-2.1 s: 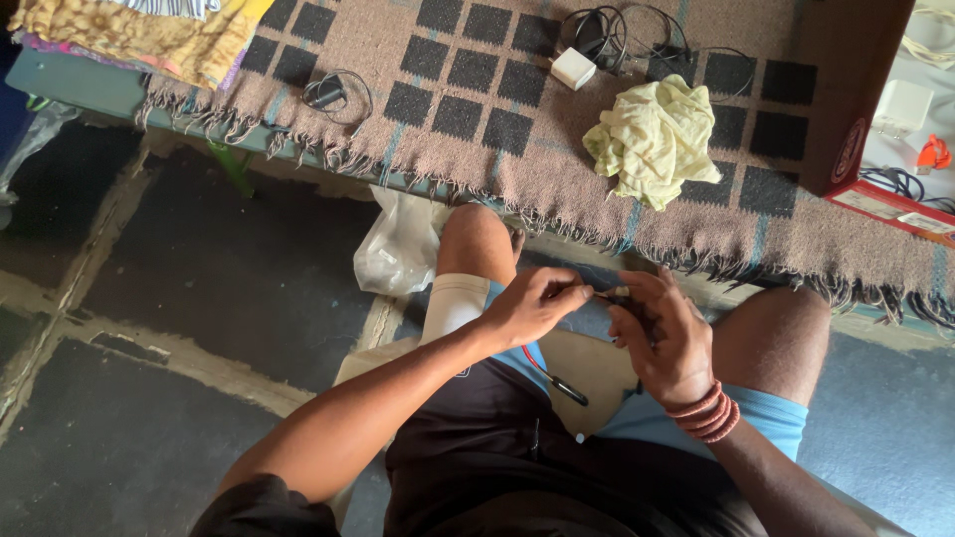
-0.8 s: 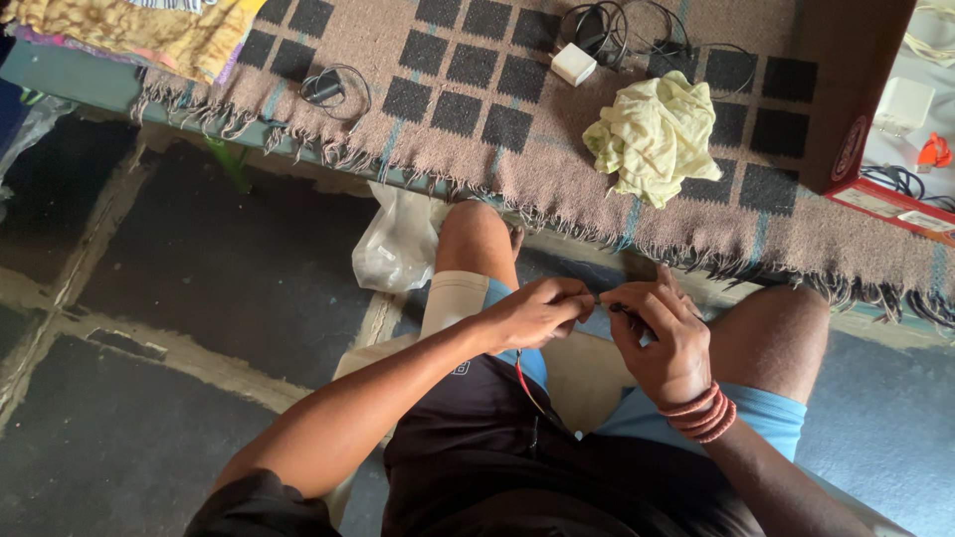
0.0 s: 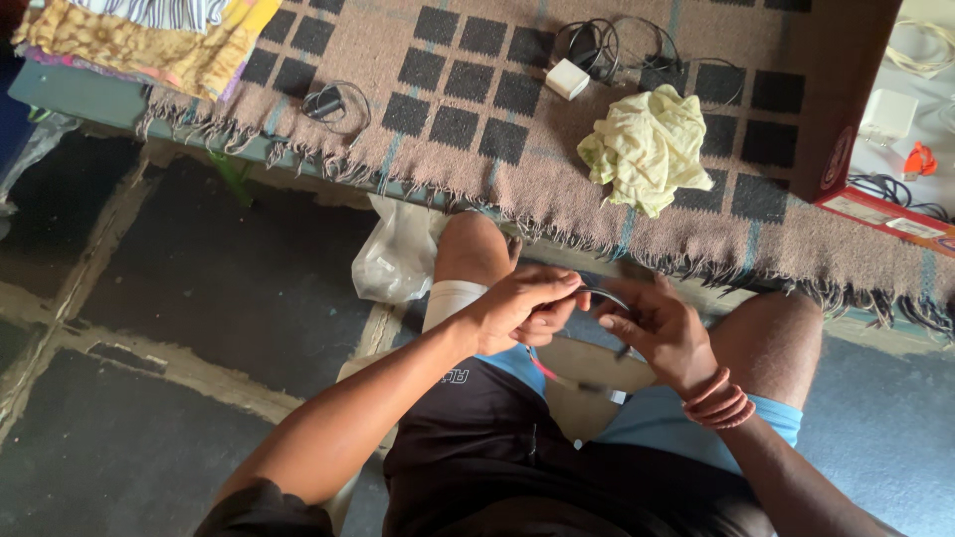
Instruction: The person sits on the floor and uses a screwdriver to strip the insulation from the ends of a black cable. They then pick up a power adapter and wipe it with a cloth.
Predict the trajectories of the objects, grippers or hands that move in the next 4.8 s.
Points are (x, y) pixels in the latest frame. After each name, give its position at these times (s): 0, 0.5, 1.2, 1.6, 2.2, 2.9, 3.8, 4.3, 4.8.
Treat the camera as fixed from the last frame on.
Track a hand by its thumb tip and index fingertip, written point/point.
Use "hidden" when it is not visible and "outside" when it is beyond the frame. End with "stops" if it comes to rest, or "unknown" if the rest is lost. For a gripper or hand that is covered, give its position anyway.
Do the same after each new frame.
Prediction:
short black cable with red sleeves and bare wire ends: (600, 294) (603, 302) (661, 260) (701, 263) (627, 281) (487, 82) (409, 70) (423, 79) (423, 79)
black power cord with two-pin plug: (594, 46) (594, 46) (594, 46) (594, 46) (594, 46) (594, 46) (594, 46) (633, 41) (644, 7)
left hand: (571, 277)/(580, 309) (555, 268)/(566, 295) (600, 385)/(603, 338) (569, 338)/(570, 343) (587, 300)/(600, 298) (456, 94)/(455, 94) (453, 74)/(433, 69) (617, 74)/(588, 56) (621, 55)/(601, 37)
right hand: (605, 323)/(604, 282) (581, 388)/(561, 343) (622, 333)/(606, 315) (661, 303)/(647, 287) (611, 344)/(600, 327) (644, 340)/(640, 322) (616, 369)/(607, 364) unknown

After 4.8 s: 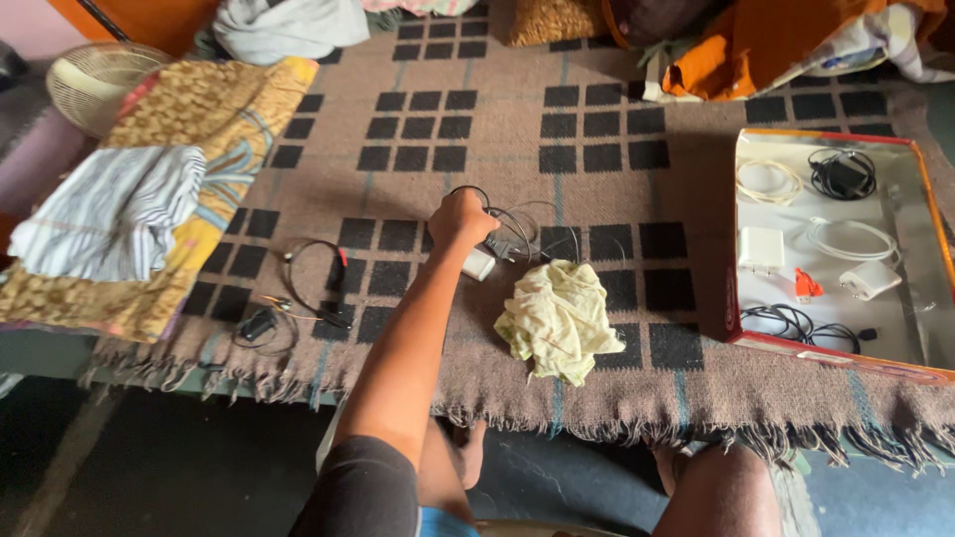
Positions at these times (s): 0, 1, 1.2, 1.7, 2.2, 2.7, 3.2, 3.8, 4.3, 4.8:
black power cord with two-pin plug: (480, 209) (525, 328) (516, 400) (531, 491) (540, 492) (554, 510) (498, 510) (497, 509) (489, 485) (490, 487)
left hand: (495, 223)/(475, 210) (512, 312)/(510, 317) (485, 386)/(493, 391) (516, 499)/(528, 510) outside outside (508, 481)/(524, 466) (506, 478)/(520, 490) (466, 438)/(484, 447) (460, 432)/(488, 435)
right hand: outside/(562, 519) outside/(556, 515) outside/(550, 526) (549, 523)/(557, 464) (567, 493)/(573, 448) (575, 486)/(567, 486) (565, 517)/(522, 496) (565, 516)/(521, 491) (521, 527)/(530, 456) (522, 525)/(532, 463)

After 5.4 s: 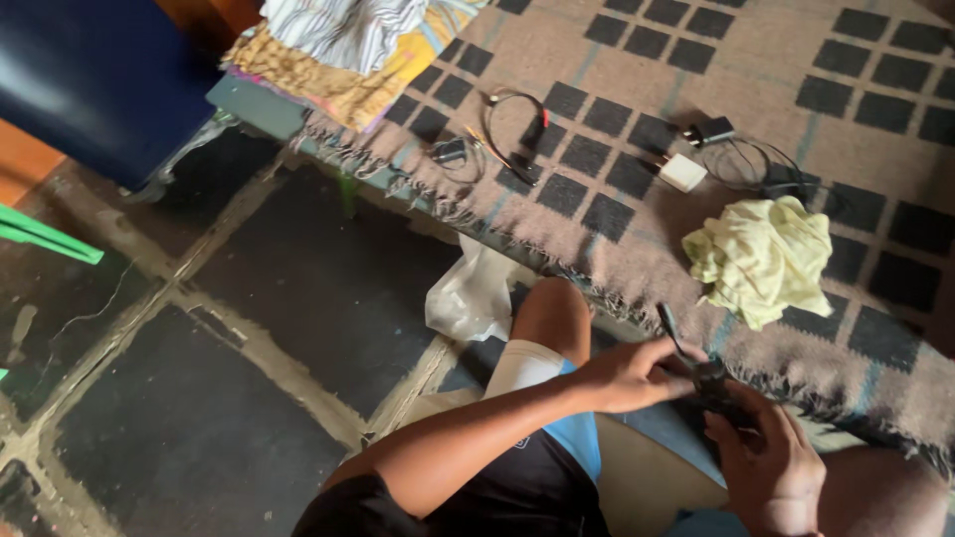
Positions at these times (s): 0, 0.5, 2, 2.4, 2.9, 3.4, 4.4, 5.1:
black power cord with two-pin plug: (707, 380) (698, 377) (657, 370) (658, 356) (637, 373) (626, 419) (739, 386) (724, 392)
left hand: (685, 387)/(697, 358) (673, 387)/(669, 379) (634, 304)/(645, 316) (632, 297)/(651, 310) (641, 303)/(667, 311) (669, 349)/(701, 352) (639, 389)/(641, 393) (675, 395)/(678, 359)
right hand: (713, 416)/(734, 387) (724, 416)/(743, 384) (695, 405)/(712, 421) (685, 410)/(691, 412) (642, 446)/(652, 432) (686, 424)/(685, 396) (790, 387)/(795, 371) (737, 392)/(739, 390)

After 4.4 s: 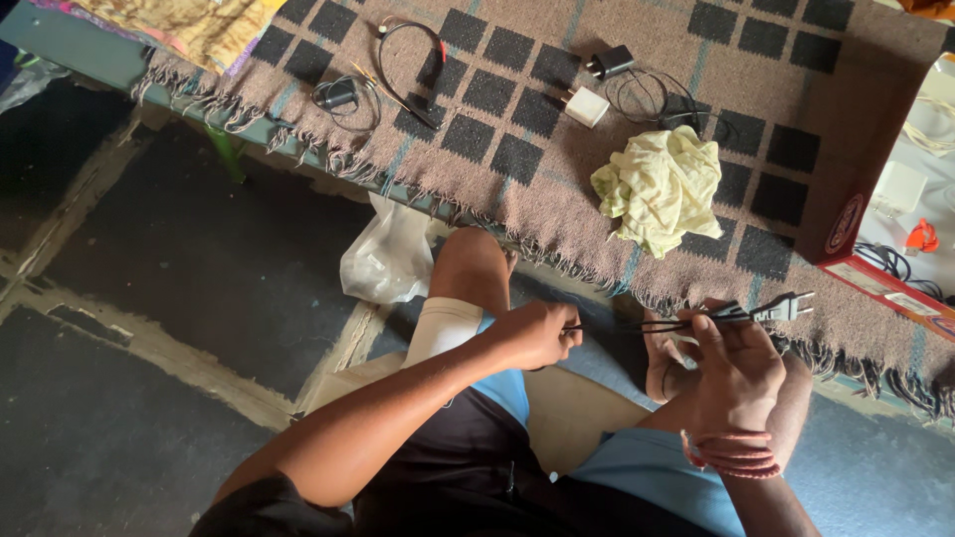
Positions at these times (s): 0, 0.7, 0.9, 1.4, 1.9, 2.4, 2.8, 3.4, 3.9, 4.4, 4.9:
black power cord with two-pin plug: (657, 325) (645, 332) (620, 368) (599, 358) (600, 355) (599, 363) (596, 356) (596, 357) (573, 330) (567, 332) (559, 340)
pale yellow cloth: (658, 188) (658, 188) (658, 188) (658, 188) (658, 188) (658, 188) (658, 188) (658, 188) (658, 188) (658, 188) (638, 200)
left hand: (567, 338)/(570, 342) (603, 341)/(603, 307) (619, 347)/(629, 299) (610, 314)/(608, 303) (601, 317)/(608, 311) (603, 337)/(629, 318) (604, 317)/(620, 304) (613, 329)/(630, 320) (586, 295)/(598, 282) (585, 302)/(598, 285) (580, 305)/(589, 284)
right hand: (702, 321)/(705, 305) (656, 331)/(657, 329) (628, 346)/(639, 322) (609, 355)/(634, 320) (619, 350)/(632, 336) (618, 353)/(638, 322) (616, 351)/(633, 338) (622, 344)/(650, 329) (617, 347)/(629, 323) (611, 316)/(619, 293) (628, 247)/(630, 244)

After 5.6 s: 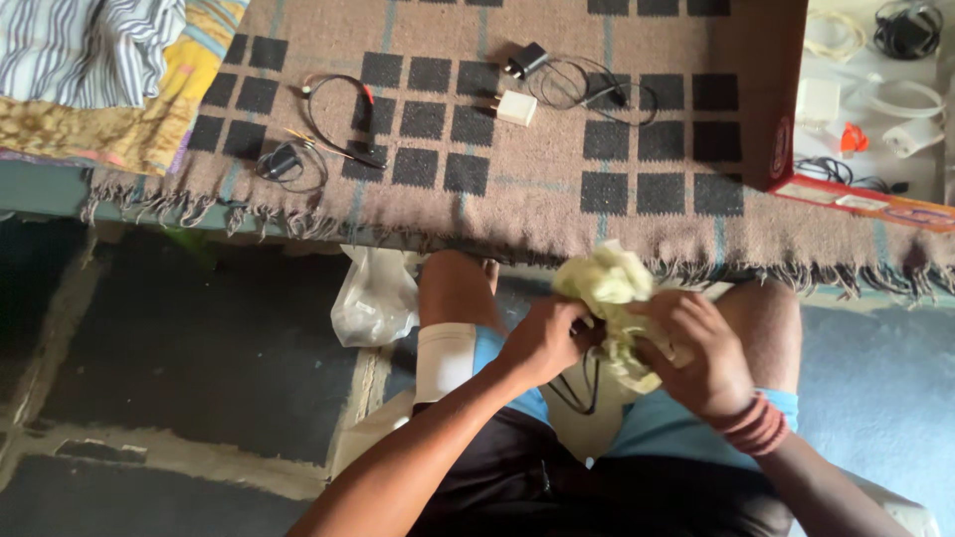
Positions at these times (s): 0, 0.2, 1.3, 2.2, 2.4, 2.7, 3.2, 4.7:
black power cord with two-pin plug: (579, 370) (577, 375) (568, 307) (563, 345) (563, 323) (572, 313) (575, 314) (583, 309)
pale yellow cloth: (615, 306) (605, 318) (662, 306) (630, 319) (635, 311) (669, 295) (653, 306) (646, 328)
left hand: (601, 334)/(596, 318) (591, 353)/(591, 327) (584, 307)/(575, 293) (597, 318)/(597, 311) (582, 295)/(583, 291) (587, 298)/(589, 295) (601, 304)/(604, 288) (594, 315)/(588, 292)
right hand: (638, 344)/(639, 302) (621, 339)/(617, 302) (688, 313)/(695, 295) (650, 333)/(638, 299) (662, 322)/(657, 296) (703, 308)/(695, 285) (690, 310)/(685, 304) (663, 322)/(678, 320)

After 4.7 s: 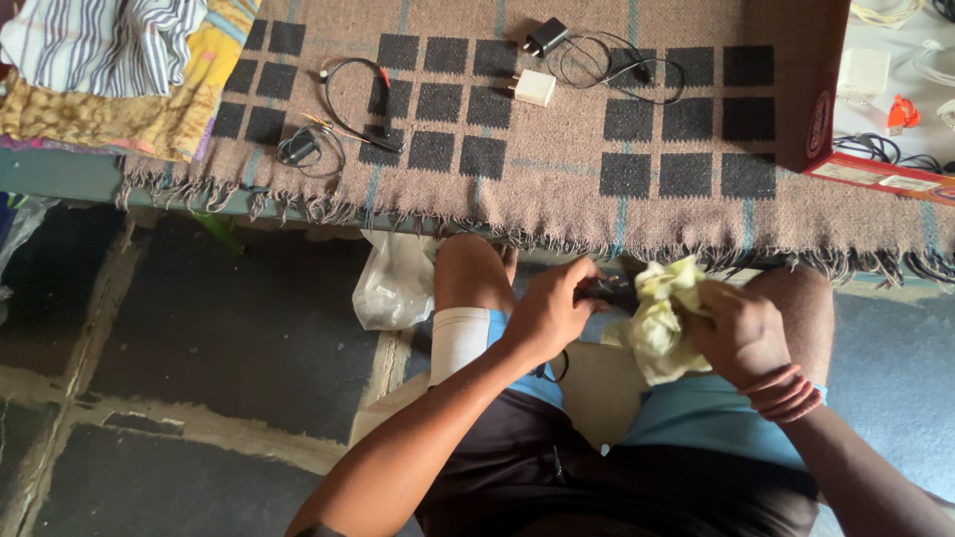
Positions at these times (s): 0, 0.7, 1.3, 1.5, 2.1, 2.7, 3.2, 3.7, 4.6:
black power cord with two-pin plug: (594, 298) (589, 301) (585, 303) (598, 302) (570, 289) (589, 289) (601, 298) (543, 272) (551, 261)
pale yellow cloth: (661, 316) (627, 326) (656, 289) (635, 311) (594, 374) (644, 306) (618, 355) (602, 345) (634, 324)
left hand: (606, 305)/(598, 281) (603, 342)/(614, 325) (605, 284)/(615, 248) (609, 290)/(624, 258) (574, 254)/(584, 228) (595, 285)/(601, 241) (602, 295)/(613, 270) (522, 228)/(509, 203) (500, 208)/(507, 205)
right hand: (682, 310)/(698, 307) (642, 335)/(644, 316) (682, 294)/(669, 301) (649, 319)/(637, 322) (604, 397)/(592, 376) (643, 337)/(635, 305) (620, 362)/(609, 331) (620, 368)/(616, 334) (633, 333)/(646, 310)

